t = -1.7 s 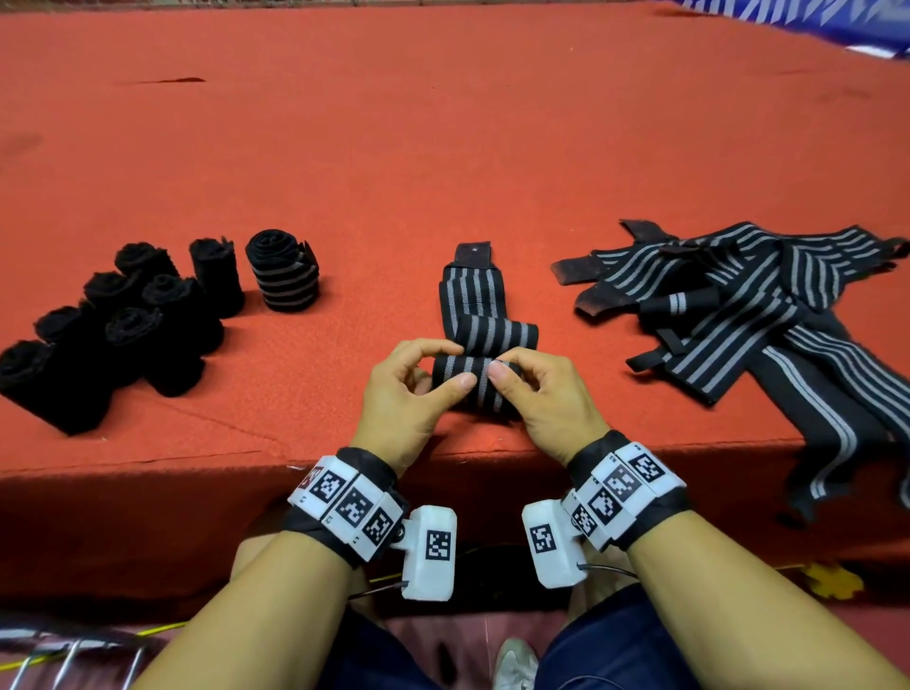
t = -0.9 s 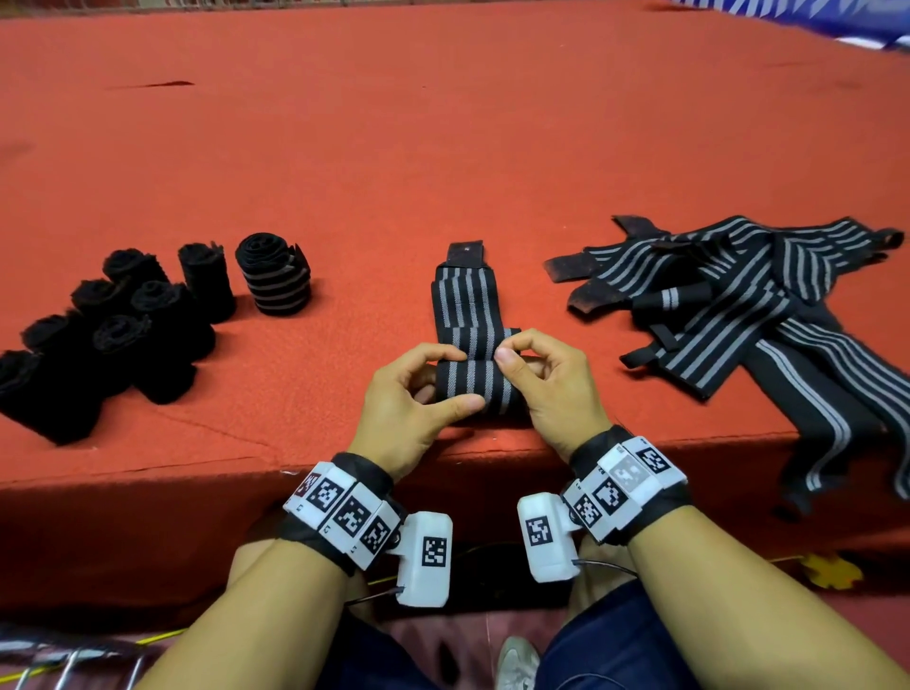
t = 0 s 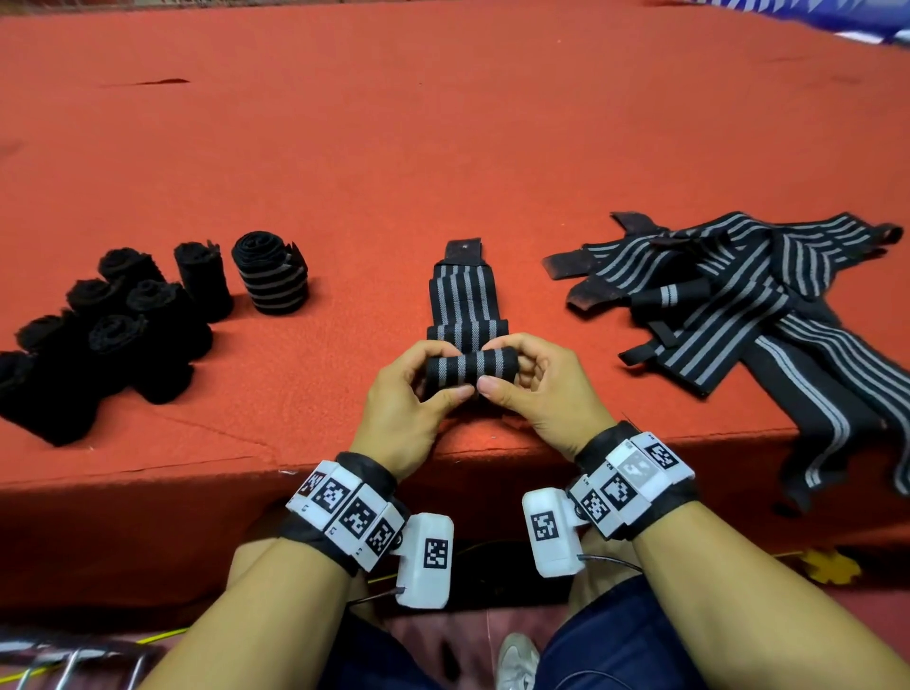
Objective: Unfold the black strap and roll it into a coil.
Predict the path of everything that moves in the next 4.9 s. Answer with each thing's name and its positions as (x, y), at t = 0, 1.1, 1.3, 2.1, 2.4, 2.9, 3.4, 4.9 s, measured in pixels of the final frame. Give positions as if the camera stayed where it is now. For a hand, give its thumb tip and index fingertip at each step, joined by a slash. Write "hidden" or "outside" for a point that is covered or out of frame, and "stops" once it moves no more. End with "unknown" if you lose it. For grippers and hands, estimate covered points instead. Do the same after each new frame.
left hand: (468, 390)/(460, 359) (459, 388)/(451, 353) (465, 388)/(446, 336) (468, 388)/(458, 352) (464, 380)/(456, 352) (475, 390)/(459, 363) (474, 378)/(460, 365) (483, 382)/(468, 384)
right hand: (475, 386)/(483, 354) (482, 379)/(485, 343) (484, 367)/(480, 341) (474, 381)/(473, 348) (472, 393)/(469, 353) (475, 378)/(479, 370) (478, 367)/(476, 361) (485, 359)/(476, 358)

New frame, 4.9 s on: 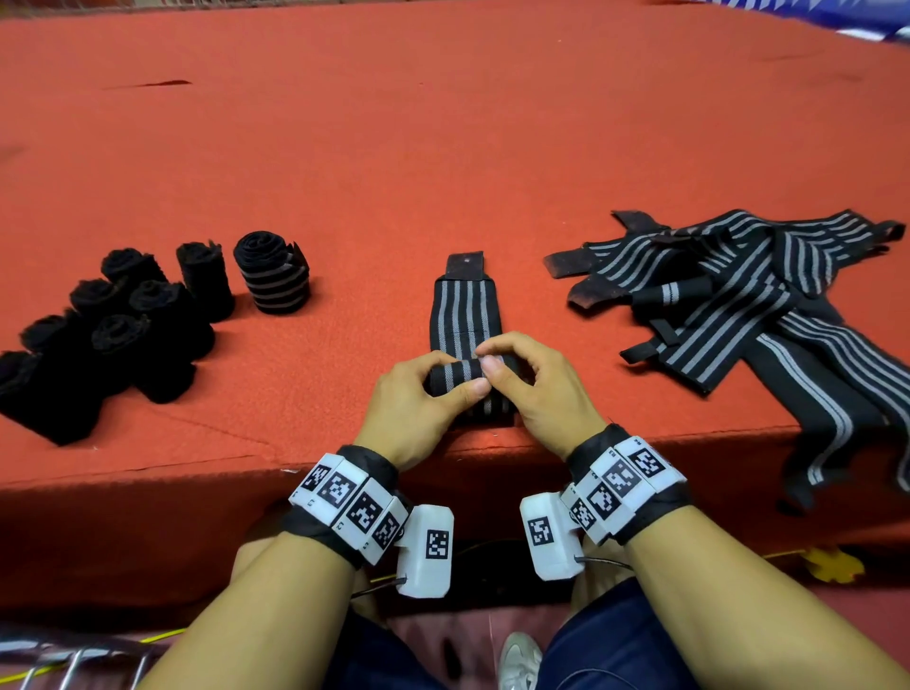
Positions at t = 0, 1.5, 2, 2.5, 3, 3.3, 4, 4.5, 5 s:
left hand: (485, 380)/(470, 383) (485, 376)/(473, 364) (488, 372)/(474, 364) (469, 351)/(457, 348) (498, 399)/(472, 341) (496, 378)/(476, 357) (483, 363)/(464, 354) (483, 364)/(468, 340) (485, 362)/(468, 335)
right hand: (487, 358)/(477, 356) (487, 335)/(487, 374) (491, 343)/(480, 357) (483, 362)/(477, 336) (495, 343)/(482, 345) (492, 349)/(481, 335) (491, 350)/(485, 341) (494, 338)/(482, 351) (489, 348)/(484, 334)

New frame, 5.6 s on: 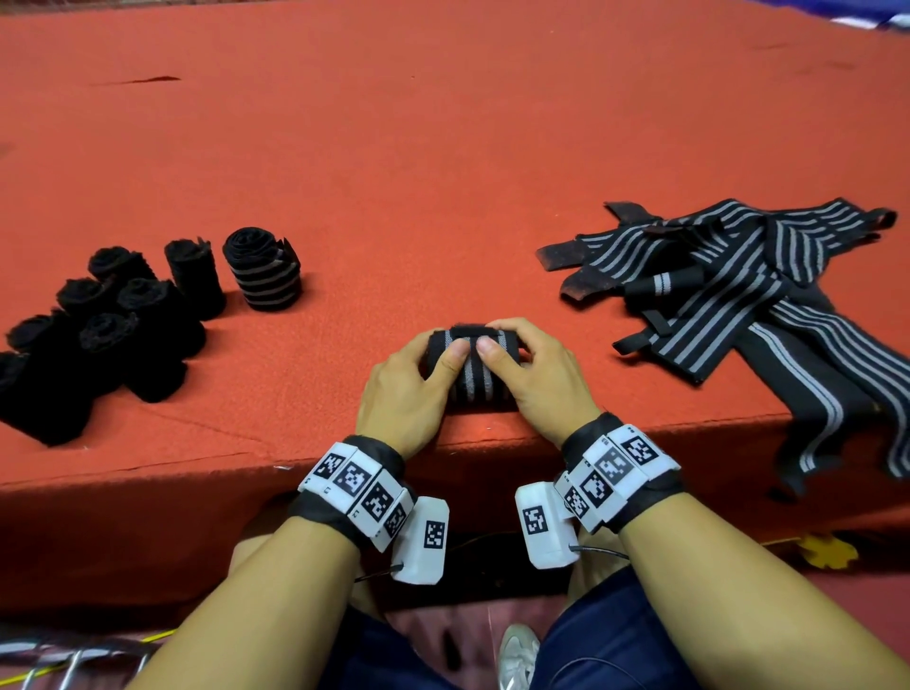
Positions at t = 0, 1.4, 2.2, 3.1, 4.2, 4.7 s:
black strap with grey stripes: (472, 367) (476, 367) (475, 368) (471, 372) (463, 355) (455, 359)
left hand: (462, 341)/(460, 334) (507, 406)/(464, 333) (502, 391)/(469, 364) (499, 420)/(461, 346) (479, 375)/(452, 327) (475, 379)/(450, 348)
right hand: (480, 341)/(482, 331) (489, 323)/(502, 342) (493, 320)/(521, 373) (489, 309)/(512, 358) (478, 342)/(485, 383) (467, 350)/(481, 391)

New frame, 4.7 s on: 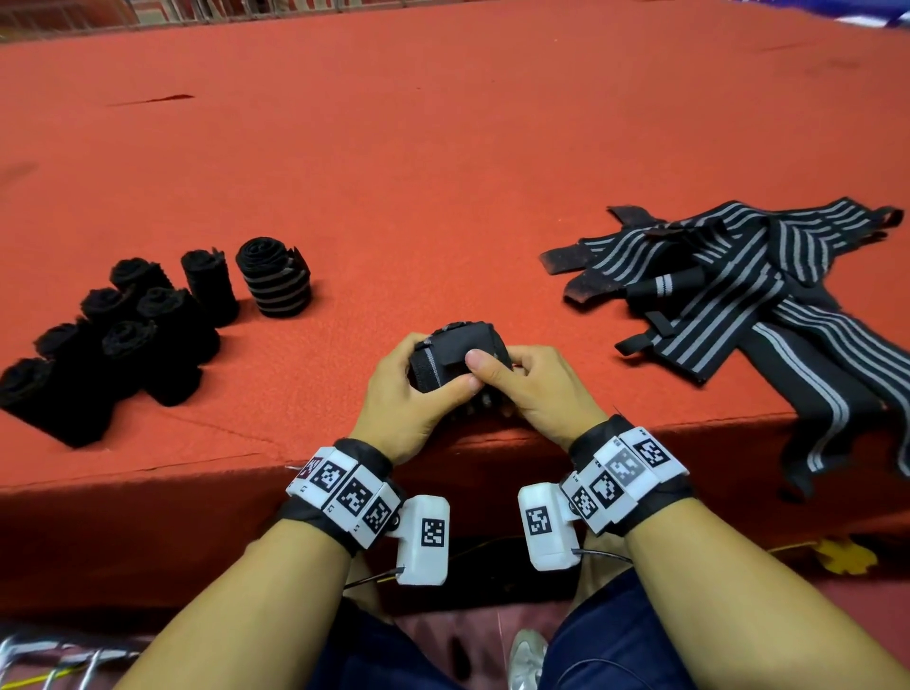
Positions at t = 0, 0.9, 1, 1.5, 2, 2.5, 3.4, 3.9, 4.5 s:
black strap with grey stripes: (458, 360) (349, 331) (315, 328) (249, 307) (265, 308) stops
black strap with grey stripes: (727, 304) (727, 304) (727, 304) (727, 304) (727, 304) (727, 304) (756, 266) (766, 257) (773, 166)
left hand: (478, 379)/(454, 350) (374, 363)/(325, 325) (340, 362)/(293, 316) (275, 349)/(230, 292) (279, 363)/(242, 311) (393, 286)/(395, 258) (719, 288)/(728, 263) (723, 293)/(724, 268) (758, 231)/(738, 202)
right hand: (469, 351)/(485, 392) (383, 371)/(373, 337) (357, 378)/(337, 338) (283, 350)/(267, 288) (305, 356)/(296, 297) (418, 304)/(419, 266) (736, 275)/(767, 270) (800, 243)/(802, 238) (774, 205)/(783, 191)

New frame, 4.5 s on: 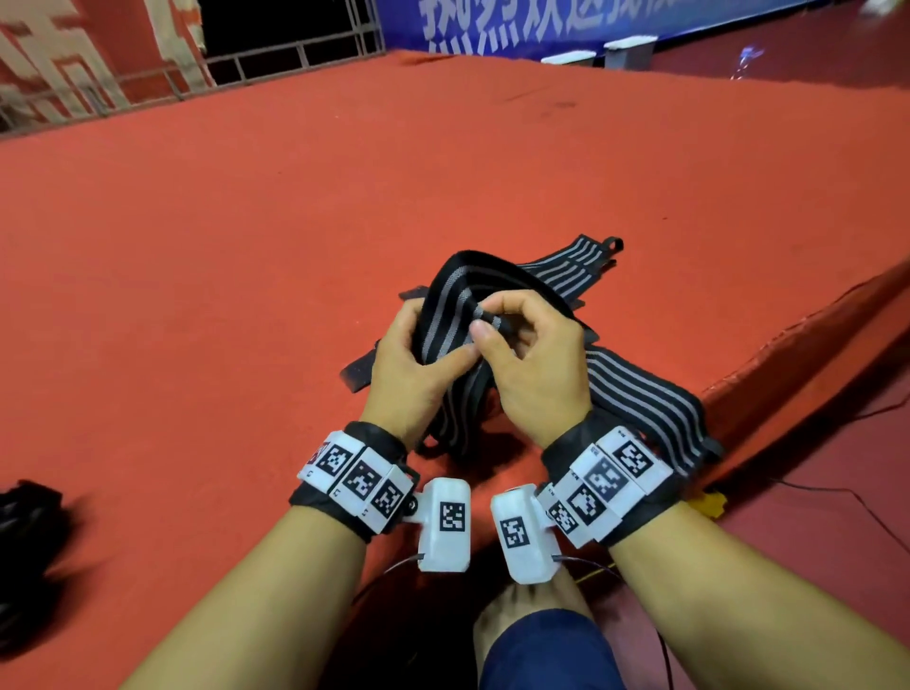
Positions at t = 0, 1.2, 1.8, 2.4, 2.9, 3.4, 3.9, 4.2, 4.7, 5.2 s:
black strap with grey stripes: (458, 299) (266, 401) (267, 427) (223, 433) (215, 429) (174, 457) (112, 547) (72, 630) outside outside
left hand: (479, 345)/(458, 318) (273, 422)/(247, 406) (235, 446)/(212, 455) (239, 427)/(218, 415) (202, 453)/(174, 437) (186, 561)/(191, 405) (78, 605)/(87, 426) outside/(81, 503) outside outside
right hand: (479, 324)/(480, 311) (401, 405)/(416, 408) (481, 383)/(476, 387) (286, 448)/(301, 410) (262, 411)/(264, 421) (192, 411)/(180, 381) (146, 446)/(117, 428) (80, 544)/(7, 548) (105, 402)/(116, 473) (17, 551)/outside

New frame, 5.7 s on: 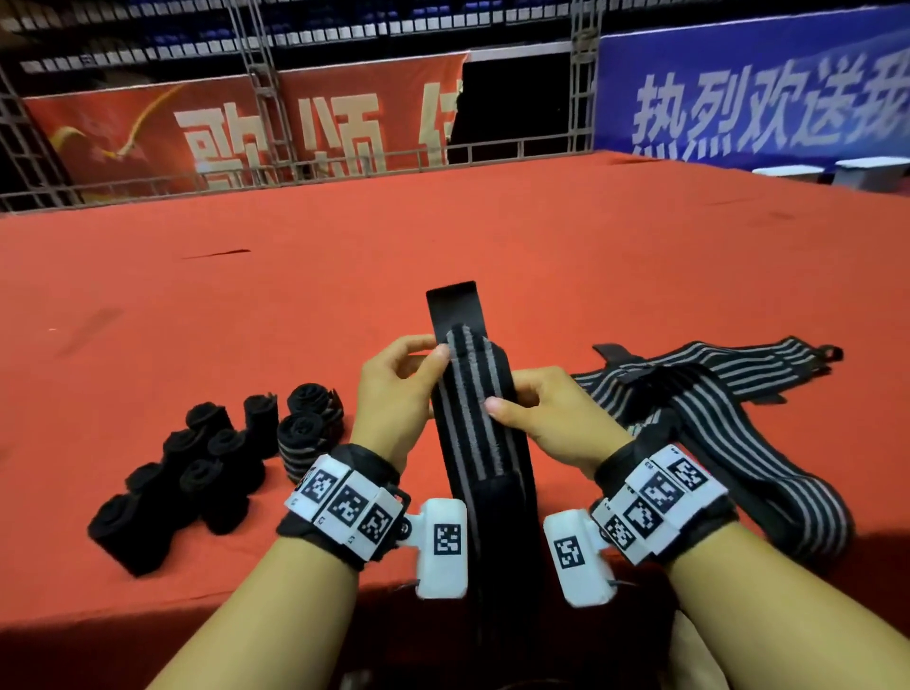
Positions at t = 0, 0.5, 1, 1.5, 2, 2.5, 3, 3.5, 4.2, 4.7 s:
black strap with grey stripes: (481, 434) (448, 384) (454, 385) (437, 399) (432, 432) (442, 483) (448, 504) (449, 510) (443, 531) (443, 531)
black strap with grey stripes: (732, 434) (732, 434) (732, 434) (732, 434) (732, 434) (732, 434) (732, 434) (732, 434) (732, 434) (719, 408)
left hand: (445, 346)/(450, 342) (457, 337)/(460, 327) (456, 322)/(469, 325) (439, 345)/(446, 336) (415, 368)/(421, 367) (438, 414)/(419, 395) (441, 445)/(453, 416) (440, 448)/(442, 430) (566, 417)/(575, 407) (654, 427)/(652, 394)
right hand: (486, 399)/(472, 396) (453, 339)/(462, 369) (459, 325)/(495, 346) (471, 346)/(477, 351) (450, 353)/(443, 352) (445, 436)/(446, 400) (439, 448)/(444, 423) (437, 447)/(446, 433) (566, 400)/(569, 399) (653, 405)/(647, 399)

